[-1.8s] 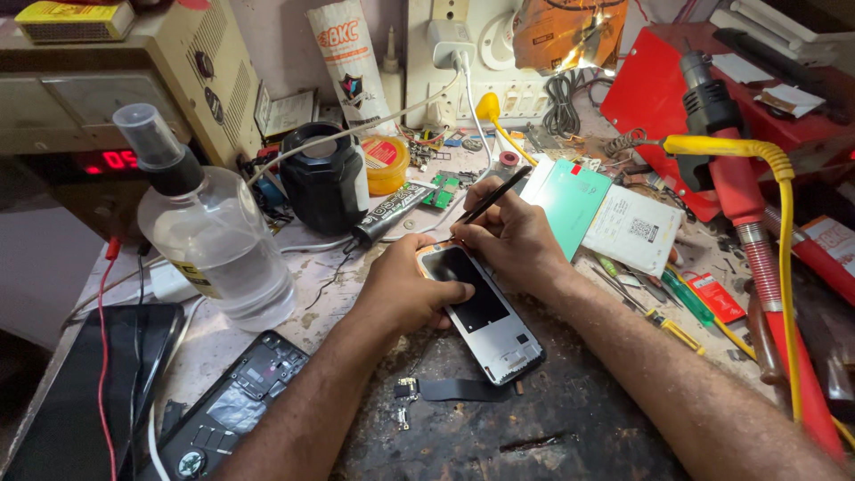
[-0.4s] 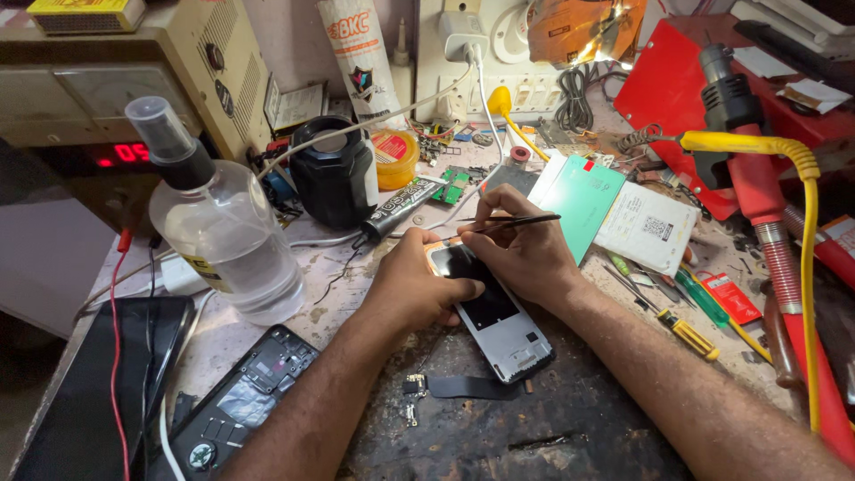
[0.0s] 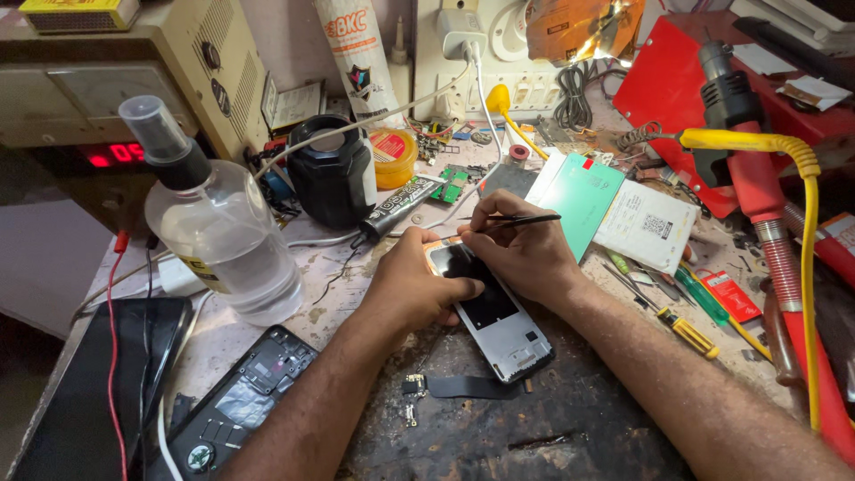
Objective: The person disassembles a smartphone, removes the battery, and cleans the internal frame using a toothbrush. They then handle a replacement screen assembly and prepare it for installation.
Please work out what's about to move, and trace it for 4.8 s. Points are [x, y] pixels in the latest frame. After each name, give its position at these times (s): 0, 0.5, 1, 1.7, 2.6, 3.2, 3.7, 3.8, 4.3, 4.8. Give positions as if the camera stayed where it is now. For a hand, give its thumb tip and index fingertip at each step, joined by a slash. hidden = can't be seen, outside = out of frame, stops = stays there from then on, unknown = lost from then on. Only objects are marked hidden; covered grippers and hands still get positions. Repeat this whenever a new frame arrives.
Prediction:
smartphone mid-frame with black and silver face: [489, 310] [487, 307] [485, 307] [485, 304] [485, 297] [493, 284] stops
metal tweezers: [516, 222] [519, 217] [516, 208] [555, 272] [629, 295] [647, 300] [630, 296] [628, 294] [624, 294] [619, 305]
left hand: [478, 289]/[441, 248] [477, 288]/[440, 245] [475, 286]/[441, 245] [479, 280]/[449, 242] [476, 275]/[435, 231] [485, 261]/[475, 246] [486, 261]/[477, 254] [486, 261]/[478, 251] [487, 259]/[476, 250] [495, 263]/[482, 245]
right hand: [463, 234]/[478, 227] [473, 230]/[486, 224] [474, 233]/[486, 223] [534, 291]/[537, 270] [574, 331]/[586, 295] [592, 309]/[608, 292] [580, 310]/[597, 291] [578, 309]/[595, 290] [571, 314]/[589, 295] [564, 333]/[584, 315]

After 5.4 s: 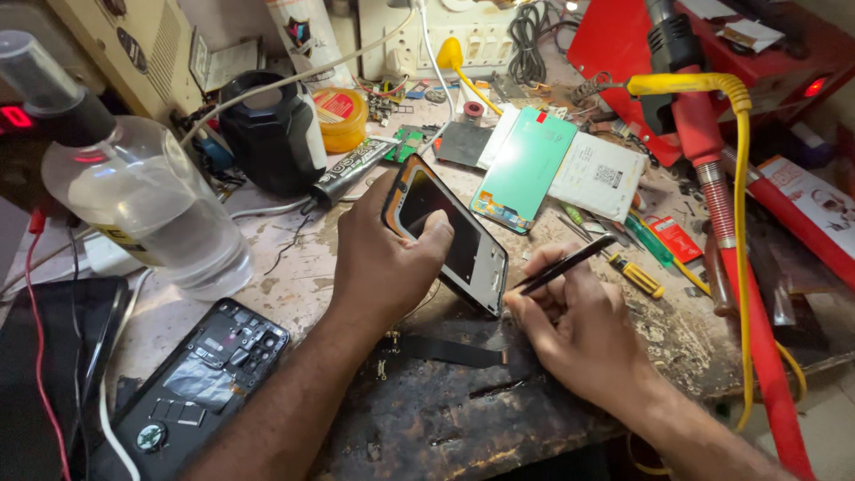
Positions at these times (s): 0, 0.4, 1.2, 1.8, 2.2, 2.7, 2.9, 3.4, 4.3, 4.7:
smartphone mid-frame with black and silver face: [446, 238] [447, 238] [453, 242] [409, 232] [376, 245] [377, 242] [378, 232] [377, 220] [473, 324] [476, 315]
metal tweezers: [561, 267] [565, 268] [583, 253] [545, 281] [482, 308] [535, 252] [493, 234] [535, 270] [627, 346] [625, 351]
flat gray phone battery: hidden hidden hidden hidden [402, 268] [462, 234] [426, 214] [425, 222] stops
left hand: [442, 216]/[428, 197] [438, 218]/[425, 205] [420, 194]/[424, 163] [358, 155]/[386, 150] [343, 166]/[374, 170] [322, 158]/[357, 165] [320, 143]/[356, 149] [331, 145]/[352, 147] [495, 284]/[477, 254] [458, 283]/[425, 271]
right hand: [515, 301]/[530, 272] [520, 300]/[531, 278] [535, 254]/[517, 243] [470, 302]/[480, 270] [432, 316]/[444, 283] [493, 239]/[495, 239] [456, 225]/[453, 216] [439, 338]/[445, 318] [576, 345]/[570, 319] [576, 338]/[578, 314]

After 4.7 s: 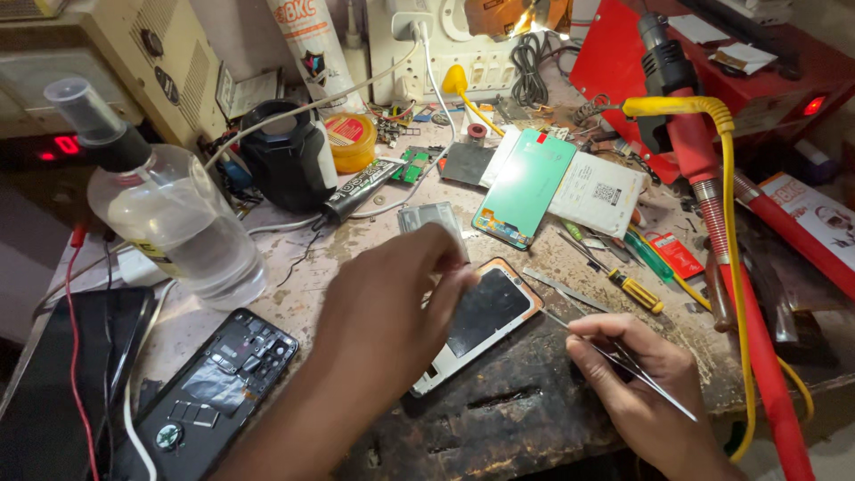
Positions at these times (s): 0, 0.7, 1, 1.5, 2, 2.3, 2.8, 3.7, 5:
smartphone mid-frame with black and silver face: [477, 325] [457, 327] [455, 325] [452, 328] [454, 328] [455, 333] [462, 330] [464, 325] [470, 325]
metal tweezers: [623, 363] [451, 374] [450, 374] [437, 371] [439, 378] [441, 381] [446, 380] [443, 388] [489, 362]
left hand: [460, 295]/[430, 283] [436, 422]/[365, 321] [433, 411]/[365, 322] [427, 406]/[368, 330] [428, 402]/[371, 327] [421, 410]/[372, 326] [430, 406]/[378, 324] [431, 397]/[390, 319] [442, 405]/[398, 320]
right hand: [575, 351]/[578, 328] [433, 385]/[419, 354] [431, 390]/[419, 357] [430, 394]/[415, 362] [429, 397]/[414, 364] [432, 384]/[420, 356] [432, 390]/[423, 355] [435, 382]/[431, 356] [470, 362]/[468, 337]

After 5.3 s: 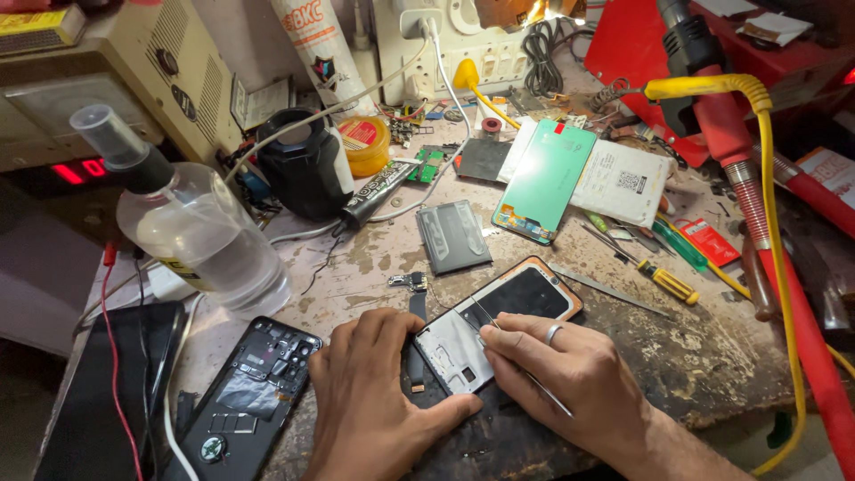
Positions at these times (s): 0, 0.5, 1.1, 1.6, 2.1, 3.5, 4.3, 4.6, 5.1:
smartphone mid-frame with black and silver face: [496, 323] [496, 325] [496, 328] [491, 329] [493, 329] [530, 311] [486, 305] [512, 302] [514, 306]
metal tweezers: [518, 358] [504, 370] [510, 366] [550, 347] [541, 315] [608, 303] hidden hidden hidden
left hand: [473, 405]/[421, 316] [473, 408]/[420, 321] [473, 410]/[422, 321] [471, 408]/[423, 320] [471, 406]/[423, 320] [581, 360]/[506, 277] [497, 258]/[495, 235] [492, 258]/[487, 239] [493, 266]/[495, 241]
right hand: [495, 360]/[490, 333] [485, 377]/[479, 345] [495, 372]/[485, 342] [521, 339]/[516, 316] [527, 337]/[524, 310] [581, 294]/[595, 269] [616, 230]/[606, 187] [544, 201]/[537, 153] [517, 245]/[490, 222]

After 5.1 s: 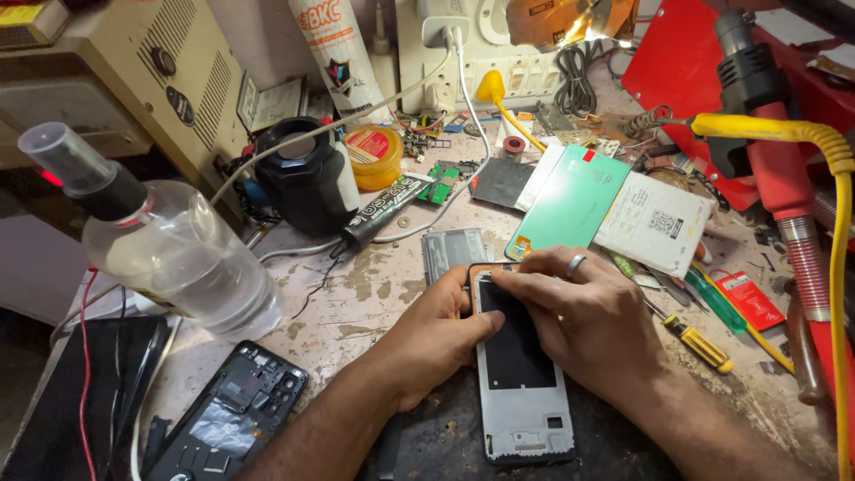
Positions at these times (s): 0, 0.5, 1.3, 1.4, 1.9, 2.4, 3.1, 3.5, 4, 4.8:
smartphone mid-frame with black and silver face: [520, 363] [520, 367] [523, 372] [521, 372] [520, 370] [527, 375] [534, 361] [532, 355] [538, 360] [539, 359]
left hand: [500, 318]/[504, 285] [502, 323]/[504, 288] [508, 330]/[507, 296] [507, 330]/[505, 298] [507, 329]/[501, 297] [515, 333]/[513, 291] [513, 329]/[507, 289] [518, 319]/[506, 283] [518, 327]/[511, 290] [524, 329]/[521, 291]
right hand: [529, 300]/[500, 273] [519, 289]/[499, 276] [527, 300]/[495, 281] [527, 311]/[495, 293] [524, 315]/[492, 297] [524, 302]/[496, 283] [514, 313]/[487, 291] [518, 304]/[496, 275] [511, 311]/[483, 290] [521, 305]/[486, 285]

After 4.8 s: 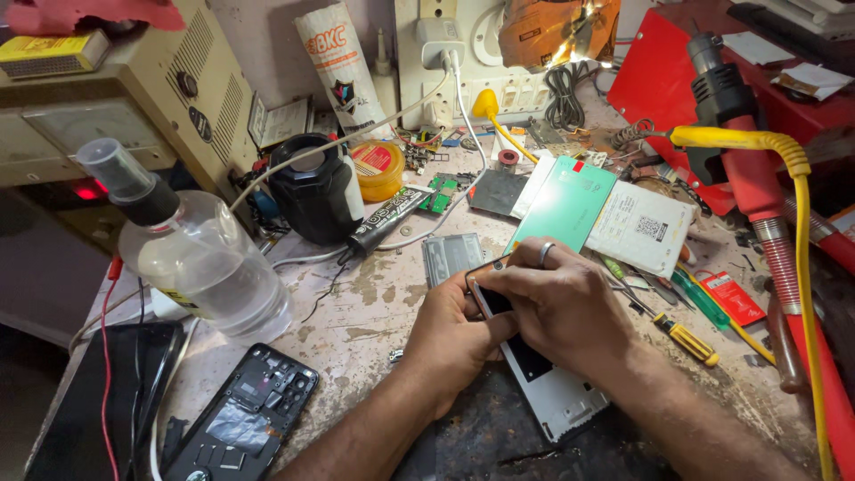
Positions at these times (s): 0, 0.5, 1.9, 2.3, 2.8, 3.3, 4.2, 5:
smartphone mid-frame with black and silver face: [534, 349] [529, 342] [530, 332] [531, 333] [527, 326] [524, 324] [530, 337] [531, 337]
left hand: [519, 321]/[516, 286] [516, 311]/[511, 274] [518, 315]/[502, 263] [519, 317]/[505, 258] [513, 310]/[501, 257] [511, 308]/[497, 257] [515, 320]/[509, 259] [517, 321]/[508, 263]
right hand: [516, 298]/[483, 279] [518, 282]/[497, 262] [530, 263]/[520, 251] [529, 263]/[521, 252] [537, 272]/[525, 259] [534, 275]/[520, 263] [523, 271]/[505, 257] [519, 273]/[503, 258]

